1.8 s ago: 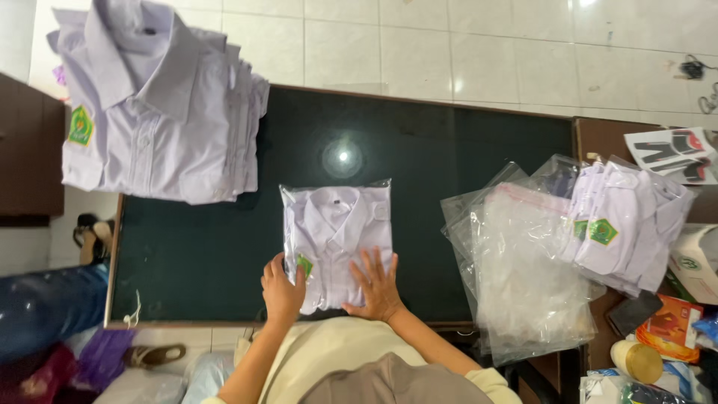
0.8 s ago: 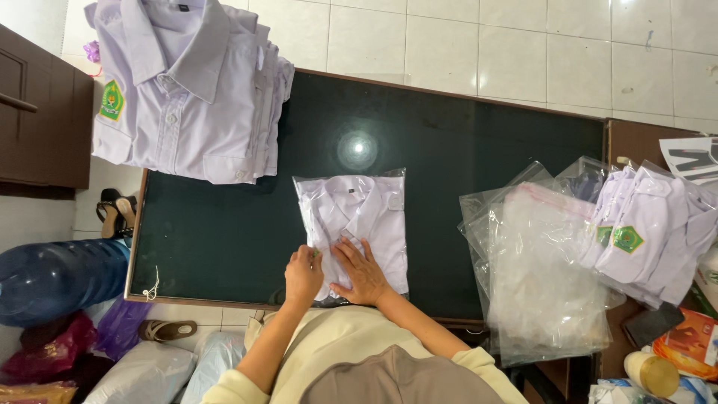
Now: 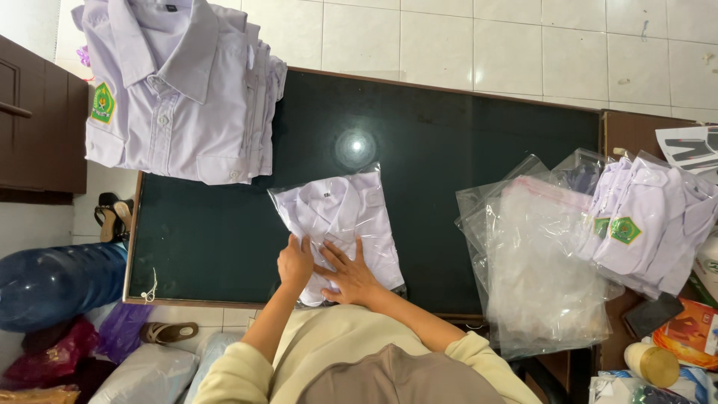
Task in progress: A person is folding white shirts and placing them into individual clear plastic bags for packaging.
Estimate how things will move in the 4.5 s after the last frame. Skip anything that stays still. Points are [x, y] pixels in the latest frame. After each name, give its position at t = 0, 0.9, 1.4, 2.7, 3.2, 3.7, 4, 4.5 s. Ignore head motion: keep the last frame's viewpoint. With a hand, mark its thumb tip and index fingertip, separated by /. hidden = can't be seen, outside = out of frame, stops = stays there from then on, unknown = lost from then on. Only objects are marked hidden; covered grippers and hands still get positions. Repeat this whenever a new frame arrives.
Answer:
white shirt packed in clear bag: [338, 236] [329, 234] [322, 214] [655, 184] stops
folded white shirt with green badge: [168, 90] [168, 90] [168, 90] [168, 90] [171, 90] [176, 88] [176, 87] [238, 145]
left hand: [309, 244]/[300, 247] [335, 305]/[340, 261] [342, 275]/[360, 257] [251, 219]/[247, 201] [194, 162]/[193, 184] [190, 155]/[185, 181] [187, 156]/[185, 159] [279, 210]/[280, 210]
right hand: [321, 297]/[309, 272] [356, 298]/[352, 251] [382, 265]/[380, 241] unknown

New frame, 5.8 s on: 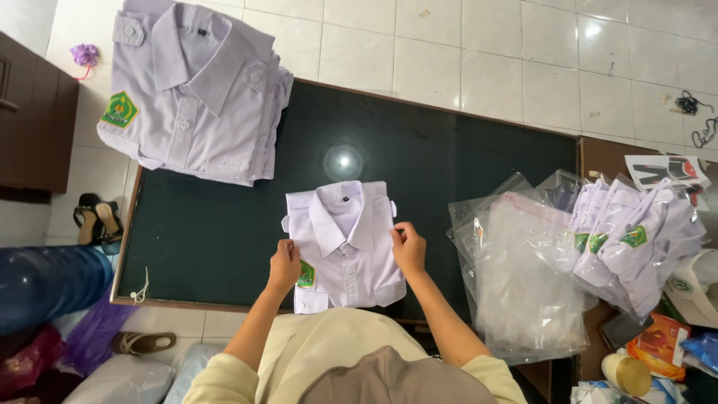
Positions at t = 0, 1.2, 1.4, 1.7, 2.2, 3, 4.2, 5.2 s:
folded white shirt with green badge: [344, 247] [344, 243] [343, 244] [343, 245] [341, 248] [341, 246] [337, 248] [361, 223]
left hand: [297, 255]/[296, 250] [326, 282]/[297, 277] [322, 285]/[298, 284] [313, 287]/[301, 287] [301, 290]/[302, 295] [306, 294]/[305, 303] [310, 303]/[308, 267] [351, 283]/[337, 242]
right hand: [393, 235]/[398, 235] [394, 273]/[400, 277] [394, 272]/[400, 274] [391, 274]/[399, 275] [324, 286]/[303, 279] [302, 272]/[303, 278] [340, 250]/[343, 219] [412, 254]/[413, 240]

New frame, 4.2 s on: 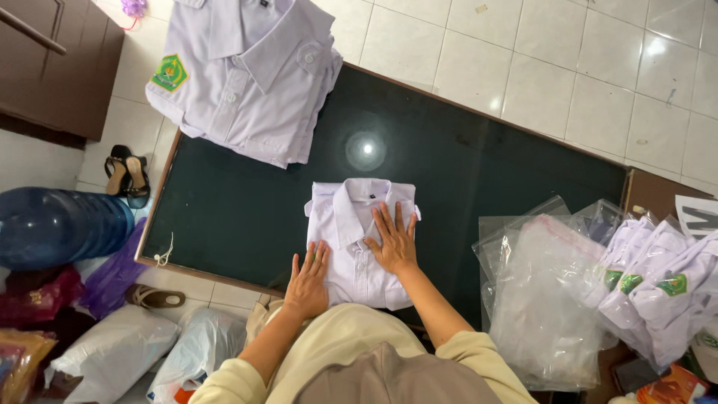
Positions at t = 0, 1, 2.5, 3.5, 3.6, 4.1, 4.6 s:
folded white shirt with green badge: [362, 244] [388, 222] [411, 229] [421, 239] [432, 242] stops
clear plastic bag: hidden hidden [339, 231] [292, 233] [294, 229] [331, 244] [350, 286]
left hand: [327, 294]/[331, 258] [371, 281]/[363, 237] [349, 263]/[359, 252] [341, 281]/[344, 267] [342, 275]/[344, 269] [360, 287]/[366, 258] [355, 300]/[370, 289]
right hand: [366, 246]/[374, 216] [438, 263]/[441, 249] [371, 236]/[365, 224] [467, 255]/[483, 246] [440, 257]/[448, 255] [388, 259]/[398, 264] [385, 292]/[382, 251]

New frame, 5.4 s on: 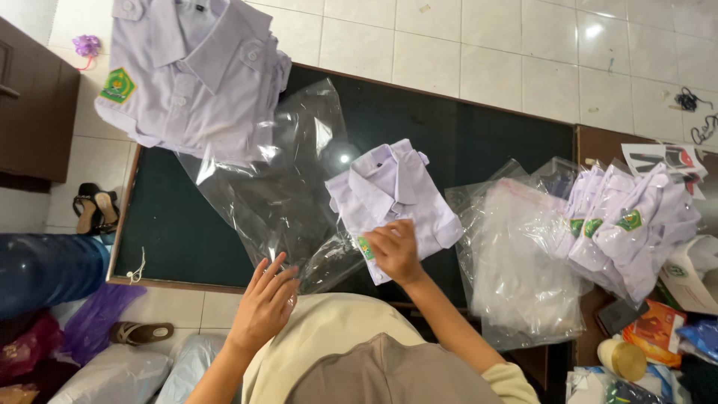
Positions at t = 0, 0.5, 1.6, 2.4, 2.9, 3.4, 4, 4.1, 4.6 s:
folded white shirt with green badge: [393, 209] [393, 209] [403, 228] [397, 228] [392, 222] [391, 221] [380, 228] [388, 231] [436, 264]
clear plastic bag: [275, 191] [277, 215] [258, 214] [258, 214] [258, 214] [258, 214] [261, 216] [262, 218] [284, 217]
left hand: [296, 295]/[299, 291] [301, 304]/[280, 288] [387, 217]/[343, 217] [383, 228]/[348, 218] [380, 233]/[362, 220] [397, 235]/[367, 220] [289, 299]/[292, 256] [286, 299]/[299, 261] [312, 265]/[321, 252]
right hand: [370, 242]/[366, 244] [383, 210]/[391, 193] [409, 224]/[431, 222] [402, 228]/[422, 228] [379, 232]/[412, 212] [382, 229]/[414, 211] [374, 239]/[396, 215] [377, 237]/[397, 224] [432, 257]/[430, 253]

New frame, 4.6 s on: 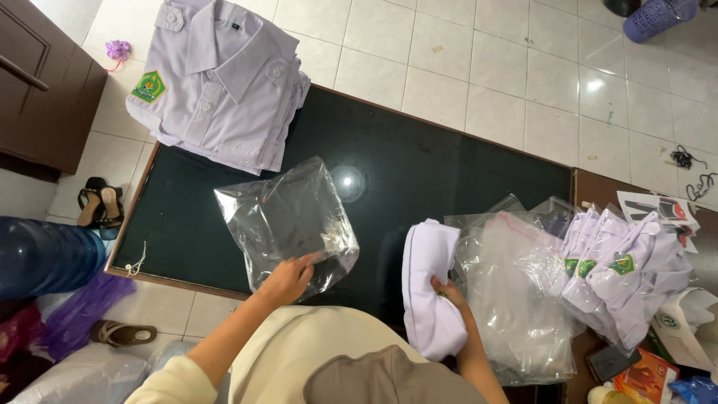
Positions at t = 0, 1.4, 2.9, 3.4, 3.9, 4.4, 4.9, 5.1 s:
folded white shirt with green badge: [432, 288] [389, 247] [457, 248] [399, 238] [404, 246] [394, 246] [391, 244] [398, 242]
clear plastic bag: [289, 227] [388, 201] [473, 233] [400, 234] [405, 242] [393, 242] [391, 239] [398, 237]
left hand: [311, 276]/[321, 265] [416, 300]/[448, 286] [426, 281]/[405, 247] [370, 256]/[368, 266] [381, 289]/[369, 285] [372, 265]/[357, 277] [366, 268]/[360, 281] [362, 271]/[359, 282]
right hand: [429, 282]/[427, 278] [389, 273]/[401, 260] [447, 278]/[472, 290] [386, 230]/[413, 221] [415, 247]/[430, 227] [358, 250]/[358, 225] [348, 236]/[346, 210] [375, 230]/[388, 206]

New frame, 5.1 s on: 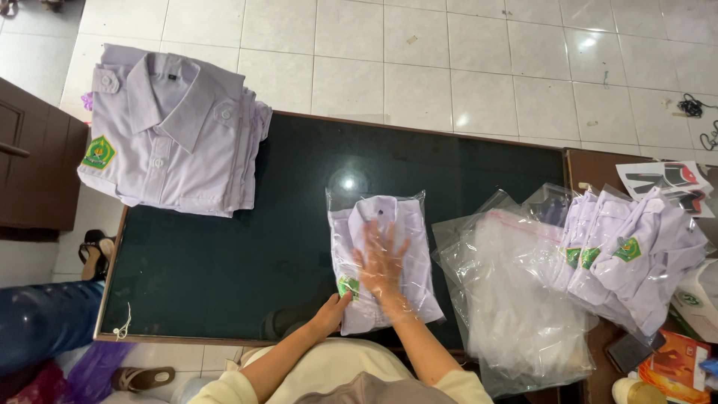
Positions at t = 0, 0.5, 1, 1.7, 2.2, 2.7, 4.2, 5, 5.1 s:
folded white shirt with green badge: [383, 263] [383, 264] [376, 260] [381, 259] [377, 246] [376, 246] [348, 242] [342, 235] [342, 236]
clear plastic bag: [381, 258] [383, 261] [375, 257] [380, 257] [377, 243] [376, 244] [348, 239] [342, 233] [341, 233]
left hand: [351, 298]/[351, 309] [352, 300]/[350, 313] [346, 300]/[349, 310] [353, 303]/[353, 311] [350, 293]/[345, 301] [358, 305]/[347, 297] [372, 324]/[386, 291] [367, 302]/[377, 270] [371, 302]/[386, 269]
right hand: [356, 256]/[364, 230] [363, 253]/[389, 222] [347, 246]/[358, 217] [375, 322]/[357, 296] [363, 305]/[352, 275] [354, 313]/[362, 273] [389, 276]/[377, 277] [394, 278]/[393, 277] [395, 282]/[393, 278]

